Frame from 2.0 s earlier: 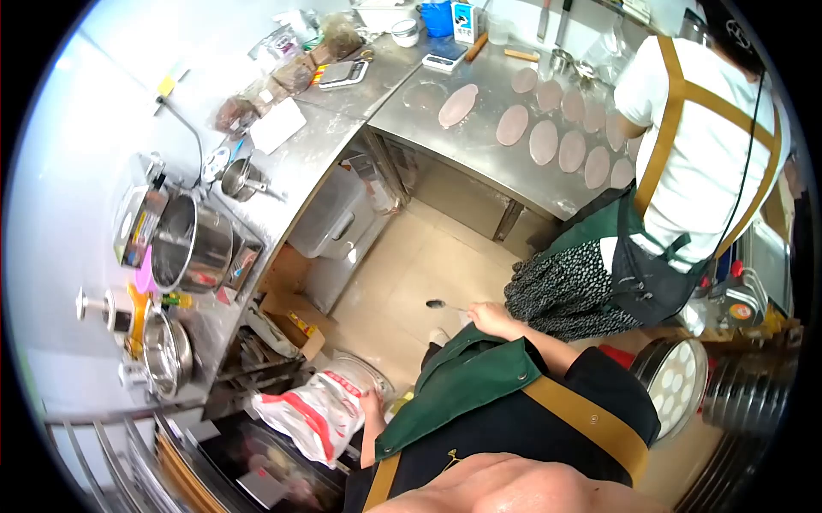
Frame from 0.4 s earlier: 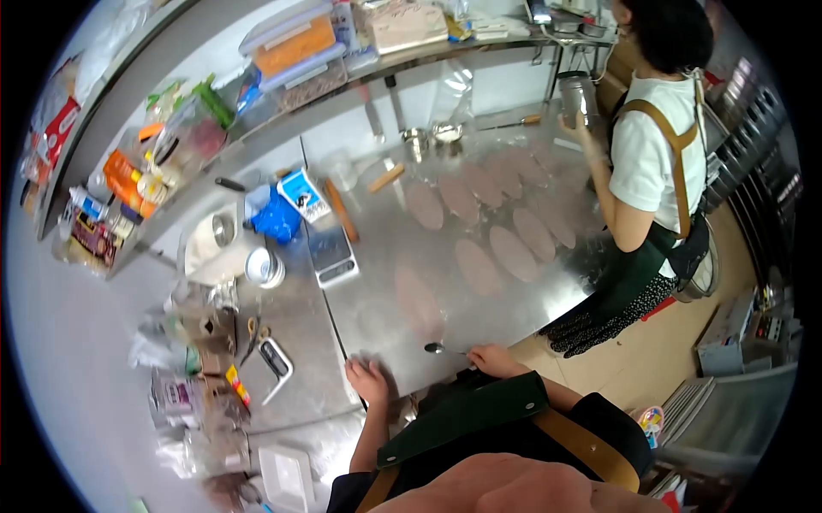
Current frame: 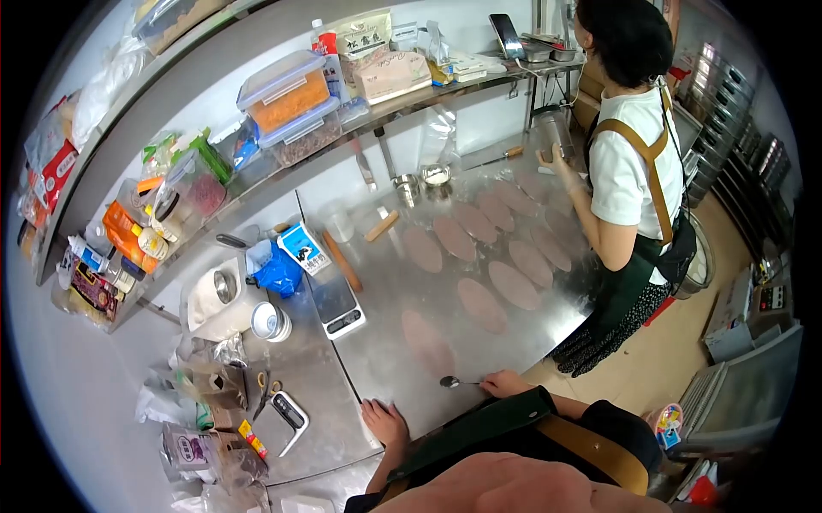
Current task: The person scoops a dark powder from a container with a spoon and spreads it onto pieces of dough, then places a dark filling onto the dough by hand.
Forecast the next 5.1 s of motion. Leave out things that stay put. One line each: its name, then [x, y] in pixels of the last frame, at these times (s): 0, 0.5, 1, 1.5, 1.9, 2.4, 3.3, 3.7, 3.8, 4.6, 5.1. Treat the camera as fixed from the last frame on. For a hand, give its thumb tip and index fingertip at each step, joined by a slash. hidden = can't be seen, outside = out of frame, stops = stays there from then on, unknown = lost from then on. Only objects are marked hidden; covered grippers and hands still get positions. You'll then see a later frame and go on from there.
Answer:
metal spoon: [460, 382] [467, 372] [473, 362] [478, 357] [467, 341] [463, 347] [474, 359] [482, 356] [486, 353] [471, 337] [468, 335]
clear jar of dark powder: hidden hidden hidden hidden hidden hidden hidden [614, 240] [614, 240] [608, 231] [595, 237]
left hand: [391, 407]/[372, 400] [391, 406]/[373, 401] [392, 406]/[373, 401] [392, 406]/[373, 400] [449, 358]/[448, 355] [461, 347]/[472, 344] [474, 368]/[479, 361] [476, 366]/[482, 360] [476, 361]/[484, 361] [460, 351]/[468, 352] [458, 349]/[468, 351]
right hand: [481, 386]/[484, 385] [484, 374]/[488, 375] [490, 367]/[493, 368] [494, 362]/[497, 364] [485, 352]/[487, 356] [482, 359]/[481, 366] [477, 371]/[472, 369] [482, 373]/[482, 370] [485, 373]/[482, 370] [594, 212]/[612, 204] [595, 240]/[618, 230]

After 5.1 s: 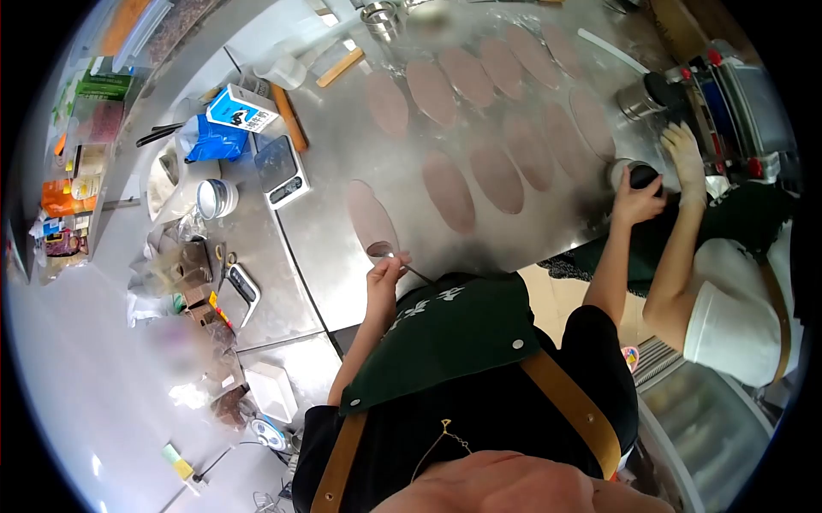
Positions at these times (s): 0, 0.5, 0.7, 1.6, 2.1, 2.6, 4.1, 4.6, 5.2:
metal spoon: [396, 260] [334, 275] [332, 264] [331, 268] [331, 268] [331, 268] [331, 268] [322, 274] [411, 282]
clear jar of dark powder: [625, 176] [422, 277] [380, 295] [427, 283] [428, 271] [431, 274] [419, 270] stops
black round jar lid: [643, 180] [464, 258] [410, 279] [428, 275] [427, 266] [428, 271] [294, 216] stops
left hand: [394, 258]/[406, 261] [338, 273]/[347, 275] [333, 270]/[339, 271] [412, 297]/[448, 272] [433, 294]/[408, 243] [424, 287]/[430, 247] [309, 220]/[280, 226] [334, 272]/[335, 276] [423, 305]/[389, 264]
right hand: [625, 166]/[660, 175] [448, 276]/[460, 233] [411, 299]/[394, 263] [437, 294]/[437, 230] [426, 286]/[445, 235] [425, 287]/[442, 237] [457, 288]/[472, 248] [461, 279]/[465, 269] [452, 308]/[440, 303]

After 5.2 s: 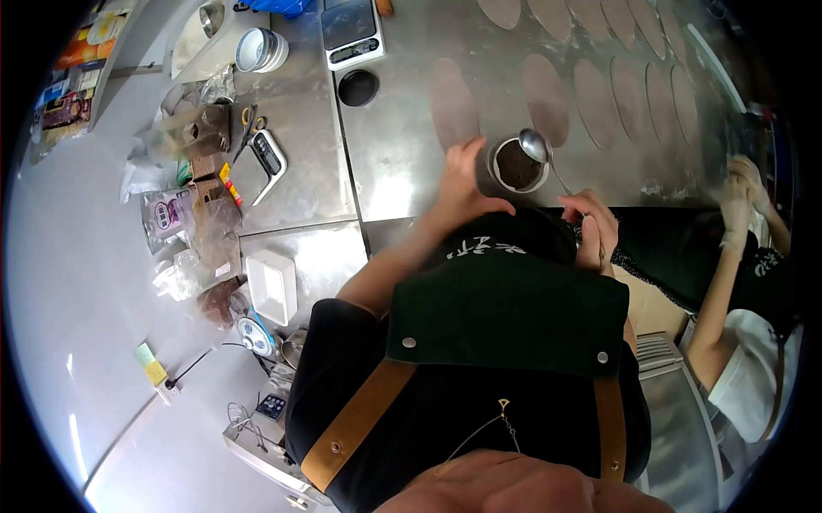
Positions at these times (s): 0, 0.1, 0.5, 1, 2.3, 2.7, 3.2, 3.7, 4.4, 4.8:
metal spoon: [547, 160] [550, 169] [533, 173] [535, 145] [547, 71] [529, 31] [523, 22] [524, 15] outside outside
clear jar of dark powder: [515, 164] [520, 166] [525, 159] [528, 158] [518, 71] [509, 34] [507, 27] [490, 15] [424, 29] [424, 32]
left hand: [512, 205]/[489, 143] [518, 203]/[499, 132] [530, 189]/[516, 125] [531, 183]/[520, 128] [525, 91]/[507, 36] [517, 53]/[494, 2] [515, 46]/outside [505, 32]/outside [451, 43]/[394, 8] [451, 50]/[392, 13]
right hand: [575, 208]/[562, 199] [569, 206]/[564, 200] [540, 193]/[538, 185] [548, 168]/[548, 163] [574, 96]/[566, 88] [553, 50]/[546, 47] [552, 43]/[545, 40] [574, 31]/[562, 28] outside outside

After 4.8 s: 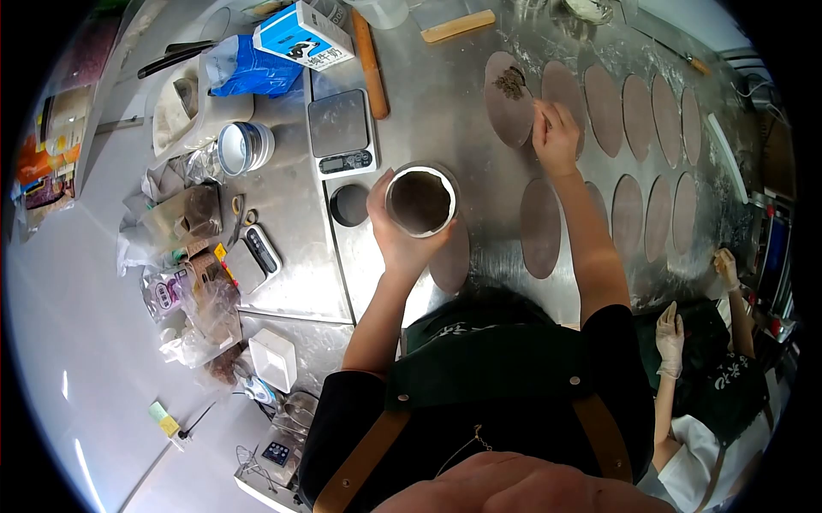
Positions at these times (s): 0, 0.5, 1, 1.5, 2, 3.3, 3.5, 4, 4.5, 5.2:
metal spoon: [528, 94] [528, 96] [537, 88] [527, 73] [532, 103] [536, 116] [540, 96] [540, 108] [532, 109] [534, 82]
clear jar of dark powder: [421, 200] [423, 207] [418, 209] [416, 211] [417, 215] [419, 217] stops
left hand: [450, 219]/[386, 177] [451, 225]/[389, 184] [448, 228]/[385, 187] [446, 229]/[380, 189] [446, 233]/[382, 193] unknown
right hand: [539, 108]/[536, 101] [543, 116]/[541, 109] [577, 99]/[569, 95] [564, 79]/[555, 77] [571, 106]/[562, 104] [574, 115]/[567, 115] [582, 102]/[573, 102] [581, 114]/[571, 114] [568, 113]/[559, 111] [558, 84]/[549, 81]

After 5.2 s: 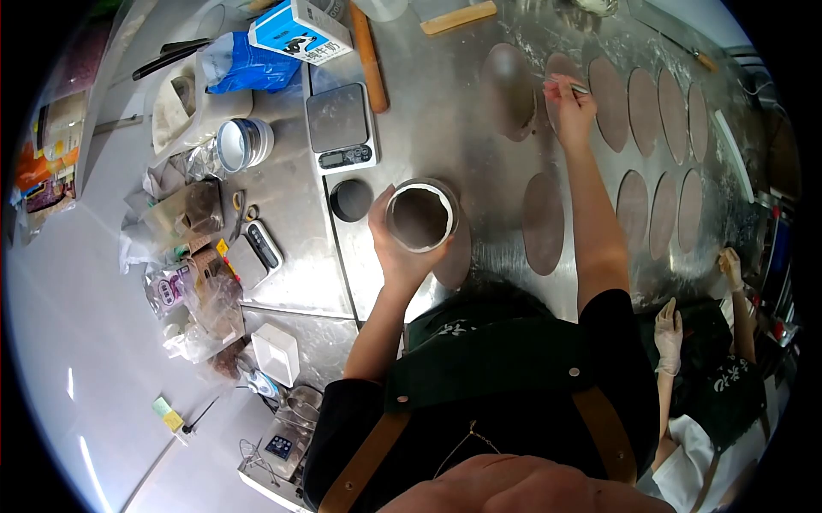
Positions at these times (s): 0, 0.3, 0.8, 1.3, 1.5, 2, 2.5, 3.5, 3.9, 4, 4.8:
metal spoon: [537, 76] [542, 69] [546, 61] [546, 108] [549, 93] [539, 113] [541, 109] [541, 113] [530, 295] [527, 306] [625, 231]
clear jar of dark powder: [421, 215] [420, 217] [421, 218] [423, 219] [425, 220] [426, 222] [429, 224] [440, 287] [481, 277] [499, 284] [595, 229]
right hand: [561, 77]/[552, 75] [572, 71]/[563, 68] [573, 67]/[566, 66] [571, 106]/[563, 106] [578, 95]/[569, 93] [581, 120]/[572, 118] [580, 106]/[569, 105] [575, 108]/[565, 107] [585, 297]/[577, 289] [550, 312]/[551, 310] [668, 234]/[655, 228]

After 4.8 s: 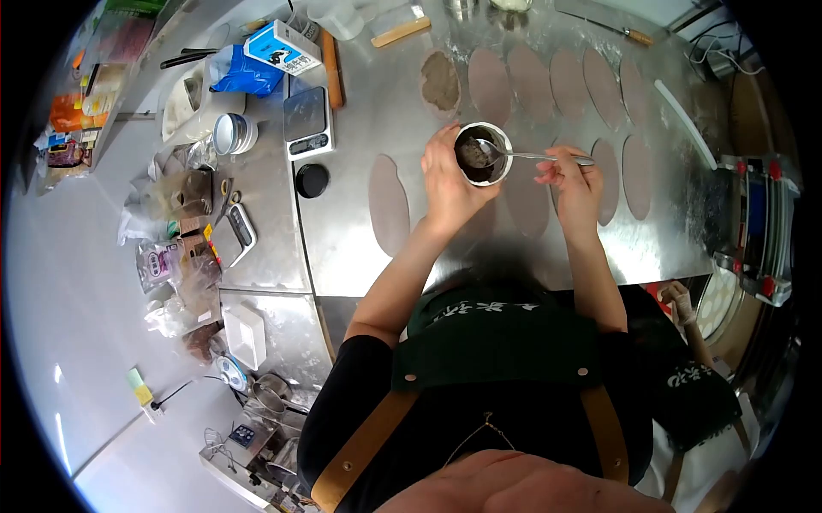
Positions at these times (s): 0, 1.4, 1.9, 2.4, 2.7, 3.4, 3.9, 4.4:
metal spoon: [515, 154] [517, 73] [517, 90] [537, 78] [552, 68] [510, 73] [507, 58] [508, 66]
clear jar of dark powder: [482, 154] [449, 175] [447, 183] [463, 185] [490, 187] [485, 191] [472, 189] [477, 186]
left hand: [494, 173]/[460, 126] [477, 192]/[415, 155] [470, 202]/[416, 159] [488, 202]/[432, 161] [515, 205]/[459, 162] [515, 207]/[453, 170] [501, 205]/[437, 170] [504, 202]/[445, 167]
right hand: [562, 149]/[549, 148] [533, 77]/[532, 75] [532, 94]/[532, 91] [560, 79]/[555, 80] [564, 77]/[563, 73] [531, 68]/[527, 68] [531, 52]/[524, 54] [535, 58]/[529, 61]

